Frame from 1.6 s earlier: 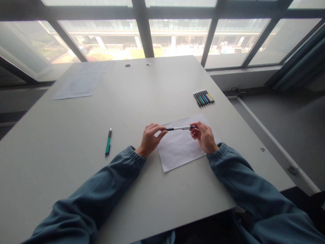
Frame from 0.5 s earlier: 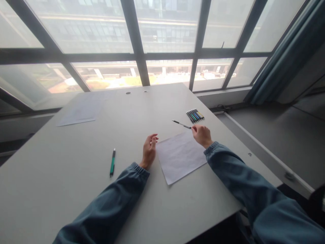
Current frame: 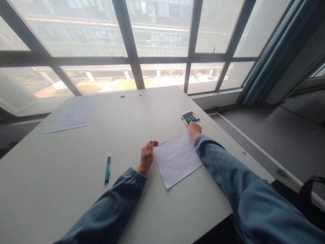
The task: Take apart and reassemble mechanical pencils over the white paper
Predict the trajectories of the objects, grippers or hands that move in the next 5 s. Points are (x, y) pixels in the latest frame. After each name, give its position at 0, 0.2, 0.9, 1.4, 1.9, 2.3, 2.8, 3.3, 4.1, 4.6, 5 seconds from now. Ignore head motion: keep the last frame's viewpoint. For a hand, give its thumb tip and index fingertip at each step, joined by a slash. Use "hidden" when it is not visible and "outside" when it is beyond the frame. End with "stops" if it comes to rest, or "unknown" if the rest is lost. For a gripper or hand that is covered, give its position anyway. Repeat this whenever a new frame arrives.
green and black mechanical pencil: (108, 169) (108, 169) (108, 169) (108, 169) (108, 171) (123, 162) (175, 146) (176, 145) (176, 144) (177, 146) (178, 147)
left hand: (152, 140)/(159, 144) (152, 140)/(159, 145) (153, 141)/(159, 147) (161, 147)/(162, 147) (115, 156)/(111, 156) (125, 150)/(126, 145) (167, 146)/(162, 147) (166, 148)/(164, 145) (166, 148)/(165, 145) (168, 148)/(167, 146) (167, 149)/(166, 150)
right hand: (190, 127)/(190, 128) (189, 126)/(190, 125) (189, 125)/(191, 123) (183, 128)/(185, 131) (178, 142)/(182, 148) (175, 146)/(180, 153) (183, 140)/(181, 144) (187, 142)/(186, 142) (187, 142)/(186, 141) (187, 143)/(188, 144) (187, 142)/(188, 144)

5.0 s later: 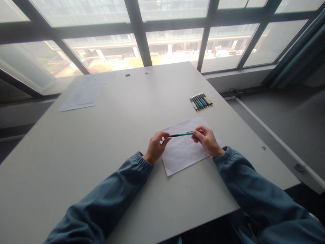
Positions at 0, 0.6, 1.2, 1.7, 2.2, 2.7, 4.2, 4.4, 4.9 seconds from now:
left hand: (170, 137)/(169, 137) (170, 139)/(171, 141) (169, 139)/(167, 144) (169, 138)/(167, 145) (168, 138)/(164, 147) (170, 138)/(170, 132) (170, 137)/(170, 134) (173, 138)/(170, 132) (171, 137)/(171, 136)

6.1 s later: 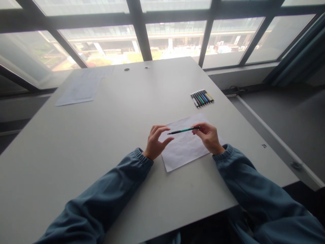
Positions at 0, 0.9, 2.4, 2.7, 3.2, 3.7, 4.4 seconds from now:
green and black mechanical pencil: (183, 130) (183, 131) (205, 116) (194, 123) (188, 130) stops
thin inner refill tube: hidden hidden (175, 129) (179, 133) (182, 137) (183, 138) (187, 129)
small metal pencil tip: (169, 134) (169, 134) (167, 131) (171, 134) (174, 137) (174, 137) (171, 134)
left hand: (173, 138)/(169, 130) (169, 135)/(172, 131) (168, 132)/(169, 132) (173, 135)/(173, 135) (175, 139)/(176, 139) (176, 139)/(176, 139) (173, 135)/(173, 136)
right hand: (193, 130)/(193, 127) (192, 131)/(193, 128) (215, 116)/(215, 113) (201, 124)/(201, 122) (196, 131)/(195, 130) (190, 135)/(188, 133) (196, 131)/(195, 132)

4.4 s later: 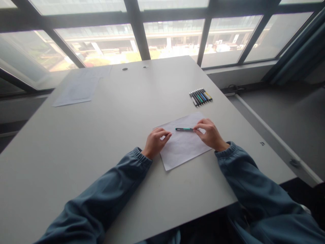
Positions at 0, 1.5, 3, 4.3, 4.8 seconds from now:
thin inner refill tube: (186, 128) (186, 136) stops
left hand: (171, 134)/(172, 136) (167, 134)/(170, 131) (164, 132)/(167, 130) (172, 138)/(172, 140) (171, 136)/(171, 136)
right hand: (194, 129)/(193, 131) (196, 126)/(196, 129) (200, 127)/(197, 126) (191, 137)/(191, 137) (191, 135)/(190, 136)

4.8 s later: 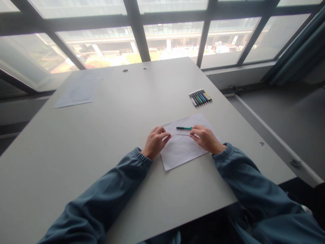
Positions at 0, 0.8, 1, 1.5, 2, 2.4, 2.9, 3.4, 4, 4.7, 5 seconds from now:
thin inner refill tube: (185, 135) (181, 137) (180, 138) (180, 139) (184, 132) (183, 132) (180, 134) (180, 136) (179, 139) (178, 137) (175, 133)
small metal pencil tip: hidden hidden hidden hidden (168, 134) (169, 132) (171, 134) (173, 137) (174, 139) (172, 136) (169, 133)
small metal spring: (172, 135) (173, 137) (174, 138) (174, 139) (178, 131) (176, 131) hidden hidden hidden hidden hidden
left hand: (171, 137)/(171, 137) (172, 138)/(172, 138) (172, 139)/(173, 139) (174, 140)/(176, 136) (169, 135)/(169, 133) (169, 133)/(169, 132) (171, 135)/(172, 134) (173, 139)/(173, 137) (176, 141)/(177, 139) (173, 137)/(174, 138) (170, 133)/(170, 134)
right hand: (190, 135)/(190, 137) (189, 135)/(188, 138) (188, 137)/(186, 140) (186, 138)/(185, 141) (190, 133)/(188, 136) (189, 134)/(188, 136) (188, 135)/(187, 137) (187, 136)/(186, 139) (184, 139)/(184, 143) (192, 130)/(189, 128) (192, 129)/(191, 128)

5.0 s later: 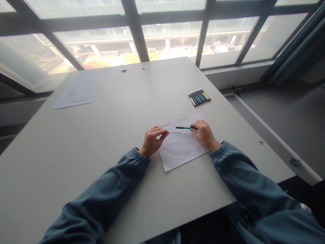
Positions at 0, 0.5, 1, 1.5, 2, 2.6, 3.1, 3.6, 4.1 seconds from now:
green and black mechanical pencil: (187, 127) (191, 125) (184, 131) (182, 133) (181, 134) stops
thin inner refill tube: (174, 133) (168, 127) (170, 132) hidden hidden hidden hidden hidden hidden
small metal pencil tip: (168, 133) (162, 128) (167, 132) (169, 133) (169, 134) stops
left hand: (168, 133)/(169, 135) (162, 129)/(163, 130) (168, 133)/(168, 134) (170, 135)/(170, 134) (172, 137)/(170, 134) (172, 138)/(170, 135) (172, 139)/(171, 136) (174, 140)/(170, 125) (166, 132)/(161, 144)
right hand: (191, 129)/(190, 128) (195, 126)/(193, 126) (189, 132)/(188, 132) (187, 134)/(184, 134) (187, 135)/(184, 134) (187, 135)/(184, 135) (186, 137)/(181, 136) stops

